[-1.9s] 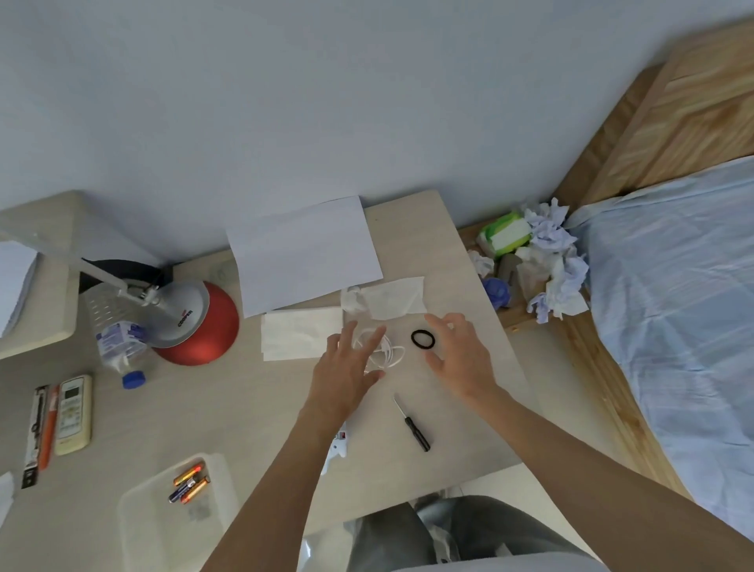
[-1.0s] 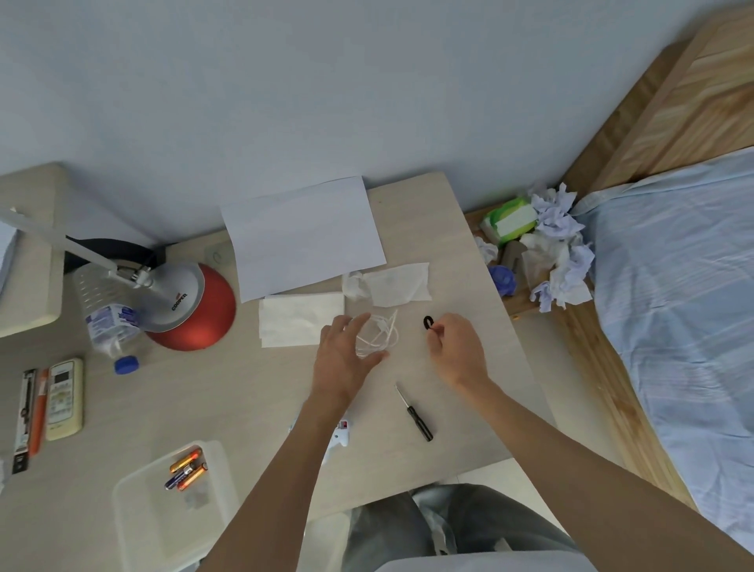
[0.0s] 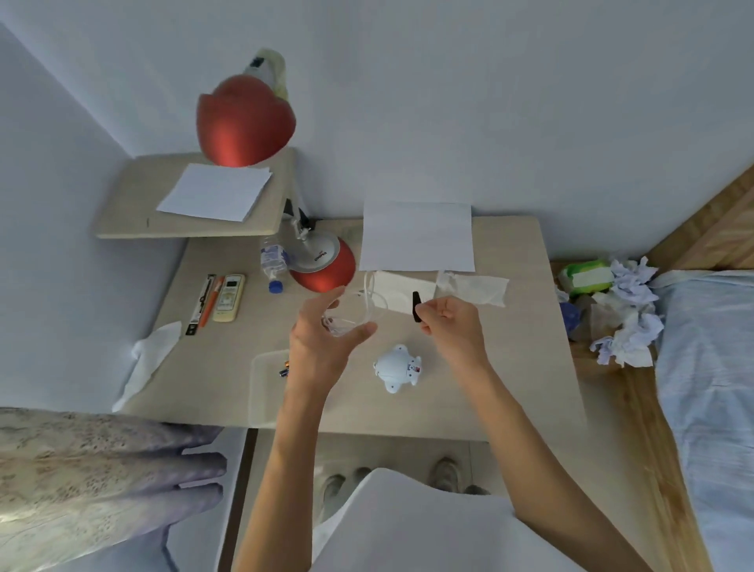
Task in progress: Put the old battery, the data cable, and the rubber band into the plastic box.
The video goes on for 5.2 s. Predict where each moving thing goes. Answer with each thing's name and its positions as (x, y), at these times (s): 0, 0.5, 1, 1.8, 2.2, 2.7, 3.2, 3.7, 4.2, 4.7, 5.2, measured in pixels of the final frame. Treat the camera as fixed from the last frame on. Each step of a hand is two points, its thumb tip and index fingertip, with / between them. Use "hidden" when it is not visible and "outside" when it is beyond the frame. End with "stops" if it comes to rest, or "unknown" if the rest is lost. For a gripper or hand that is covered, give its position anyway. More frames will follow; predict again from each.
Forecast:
coiled white data cable: (352, 310) (242, 337) (252, 366) (291, 381) (286, 396) (284, 395) (284, 395) (284, 395) (284, 395) (284, 395) (290, 386)
black rubber band: (417, 307) (304, 337) (294, 375) (319, 383) (312, 396) (312, 395) (312, 395) (312, 395) (312, 395) (312, 395) (322, 391)
clear plastic box: (270, 388) (270, 388) (270, 388) (270, 388) (270, 388) (270, 388) (270, 388) (270, 388) (270, 388) (289, 386) (294, 379)
small black-handled screwdriver: (469, 386) (469, 386) (469, 386) (469, 386) (469, 386) (469, 386) (469, 386) (469, 386) (469, 386) (462, 386) (451, 378)
left hand: (372, 322)/(339, 285) (249, 355)/(227, 315) (252, 389)/(241, 348) (289, 399)/(283, 363) (288, 407)/(279, 360) (267, 398)/(243, 349) (279, 362)/(250, 316) (284, 380)/(254, 349) (270, 391)/(245, 366) (259, 409)/(250, 371) (257, 399)/(256, 364)
right hand: (423, 310)/(420, 315) (307, 339)/(308, 344) (293, 378)/(294, 381) (317, 393)/(316, 393) (310, 395)/(316, 391) (374, 409)/(396, 382) (464, 380)/(494, 345) (473, 395)/(487, 376) (464, 392)/(471, 368) (466, 397)/(467, 379) (452, 383)/(458, 350)

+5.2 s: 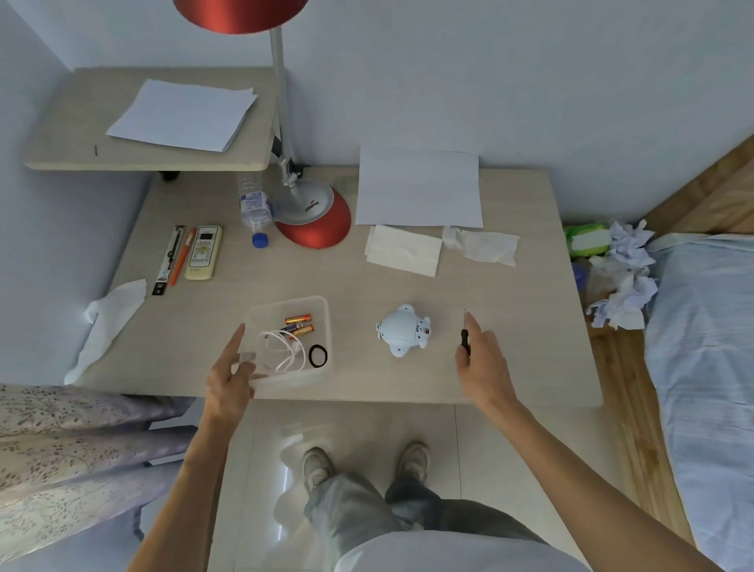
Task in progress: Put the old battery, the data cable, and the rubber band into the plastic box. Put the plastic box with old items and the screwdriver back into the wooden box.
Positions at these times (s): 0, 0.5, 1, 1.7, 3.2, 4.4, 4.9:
coiled white data cable: (282, 351) (313, 295) (346, 274) (537, 499) hidden hidden hidden
black rubber band: (318, 356) (367, 301) (406, 308) outside hidden hidden hidden
clear plastic box: (289, 342) (323, 281) (361, 269) (579, 544) hidden hidden hidden
small black-handled screwdriver: (465, 340) (484, 291) (560, 338) outside hidden hidden hidden
left hand: (244, 366)/(242, 327) (268, 309)/(264, 249) (285, 273)/(305, 201) (475, 438)/(584, 411) unknown
right hand: (465, 345)/(471, 310) (478, 307)/(483, 264) (542, 350)/(544, 302) outside unknown

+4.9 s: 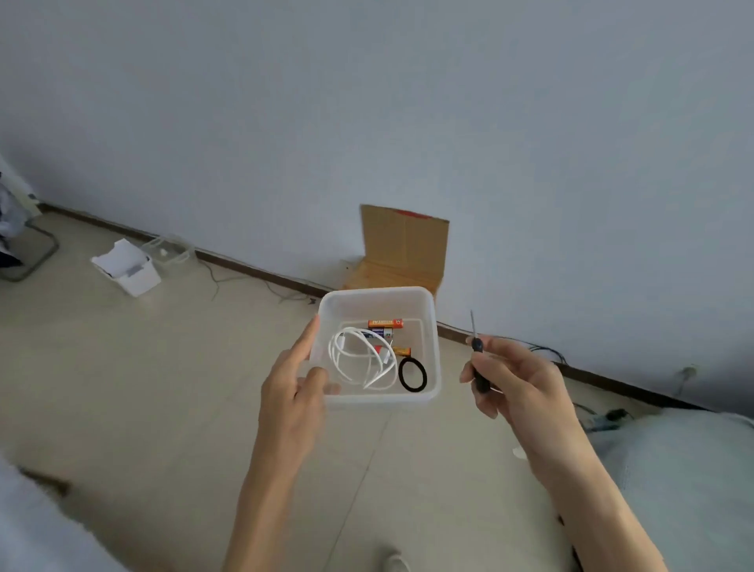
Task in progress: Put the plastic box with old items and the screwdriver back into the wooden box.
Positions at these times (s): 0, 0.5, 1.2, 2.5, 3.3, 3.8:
coiled white data cable: (362, 356) (328, 262) (343, 190) (374, 278) stops
black rubber band: (412, 374) (358, 270) (361, 195) (385, 284) stops
clear plastic box: (377, 347) (338, 255) (350, 186) (379, 276) stops
small black-handled screwdriver: (478, 353) (400, 258) (385, 193) (406, 289) stops
left hand: (317, 373)/(318, 315) (298, 273)/(303, 234) (325, 195)/(329, 174) (364, 278)/(368, 265) (367, 279)/(367, 267) (366, 278)/(365, 271)
right hand: (480, 361)/(468, 354) (402, 262)/(396, 262) (384, 197)/(385, 195) (407, 294)/(409, 293) (406, 298)/(410, 298) (408, 296)/(411, 299)

